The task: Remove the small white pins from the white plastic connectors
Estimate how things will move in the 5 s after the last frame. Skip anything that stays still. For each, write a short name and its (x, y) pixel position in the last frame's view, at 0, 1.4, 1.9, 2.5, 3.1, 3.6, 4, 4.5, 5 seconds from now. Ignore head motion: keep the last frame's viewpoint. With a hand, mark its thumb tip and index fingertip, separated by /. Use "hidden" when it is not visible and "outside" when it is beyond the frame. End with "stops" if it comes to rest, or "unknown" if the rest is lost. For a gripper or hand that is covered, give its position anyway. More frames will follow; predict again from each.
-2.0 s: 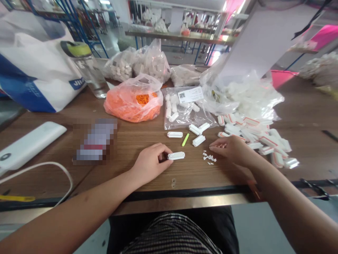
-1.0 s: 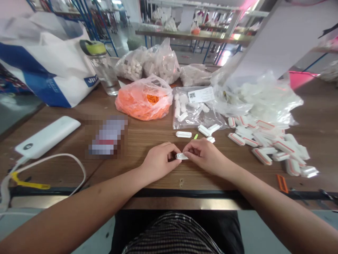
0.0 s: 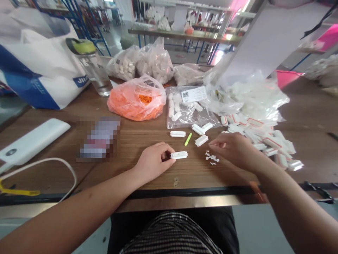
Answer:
right hand: (211, 146)/(212, 152) (218, 156)/(219, 161) (177, 153)/(177, 156) (176, 153)/(176, 157) (197, 144)/(194, 149) (211, 150)/(210, 155) stops

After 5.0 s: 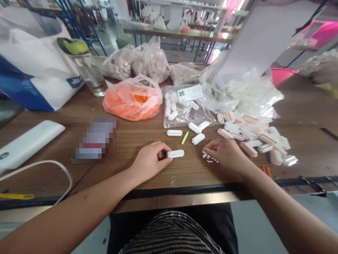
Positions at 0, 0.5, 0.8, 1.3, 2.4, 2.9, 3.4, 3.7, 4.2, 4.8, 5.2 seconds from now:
right hand: (207, 149)/(206, 153) (181, 151)/(180, 155) (178, 151)/(178, 156) (179, 152)/(176, 155) (211, 151)/(210, 155) (210, 152)/(211, 156) (206, 151)/(207, 155) (186, 152)/(186, 157) (175, 152)/(175, 156) (175, 153)/(175, 159) (174, 157)/(177, 161)

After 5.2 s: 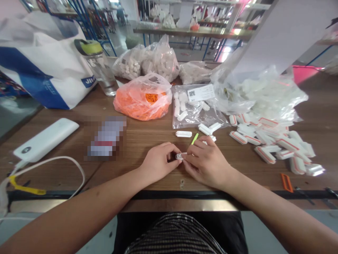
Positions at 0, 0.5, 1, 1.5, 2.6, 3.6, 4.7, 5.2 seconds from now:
right hand: (184, 158)/(187, 163) (234, 149)/(230, 154) (227, 163)/(226, 166) (235, 164)/(230, 165) (188, 152)/(188, 157) (228, 158)/(229, 163) (234, 165)/(234, 170) (218, 155)/(220, 161)

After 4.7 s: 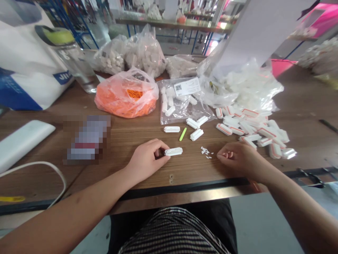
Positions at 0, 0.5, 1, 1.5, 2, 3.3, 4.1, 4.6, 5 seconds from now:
right hand: (221, 156)/(221, 161) (205, 148)/(207, 154) (178, 149)/(179, 154) (177, 149)/(179, 154) (178, 153)/(178, 157) (214, 155)/(212, 159) (177, 149)/(177, 153) (181, 154)/(178, 155) (212, 150)/(212, 154)

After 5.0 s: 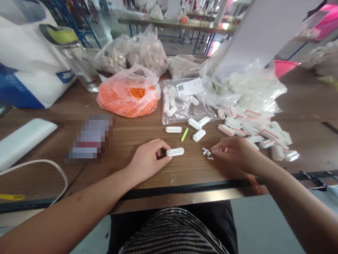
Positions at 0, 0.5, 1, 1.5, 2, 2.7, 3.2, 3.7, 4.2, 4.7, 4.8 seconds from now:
right hand: (213, 151)/(213, 155) (213, 151)/(212, 155) (209, 154)/(211, 159) (205, 150)/(209, 155) (181, 150)/(182, 154) (179, 152)/(185, 159) (217, 155)/(216, 159) (217, 155)/(216, 159) (208, 153)/(210, 158) (178, 149)/(181, 154) (178, 150)/(181, 154)

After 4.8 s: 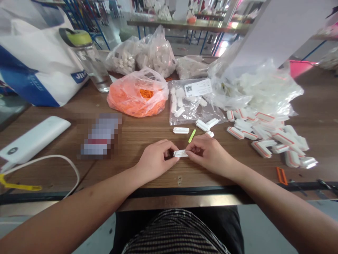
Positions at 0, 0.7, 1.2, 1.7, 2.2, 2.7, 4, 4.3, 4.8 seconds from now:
right hand: (186, 150)/(189, 155) (215, 146)/(215, 152) (219, 152)/(217, 156) (203, 149)/(203, 153) (190, 149)/(191, 154) (189, 148)/(190, 154) (213, 145)/(212, 151) (217, 152)/(216, 156) (223, 152)/(220, 155)

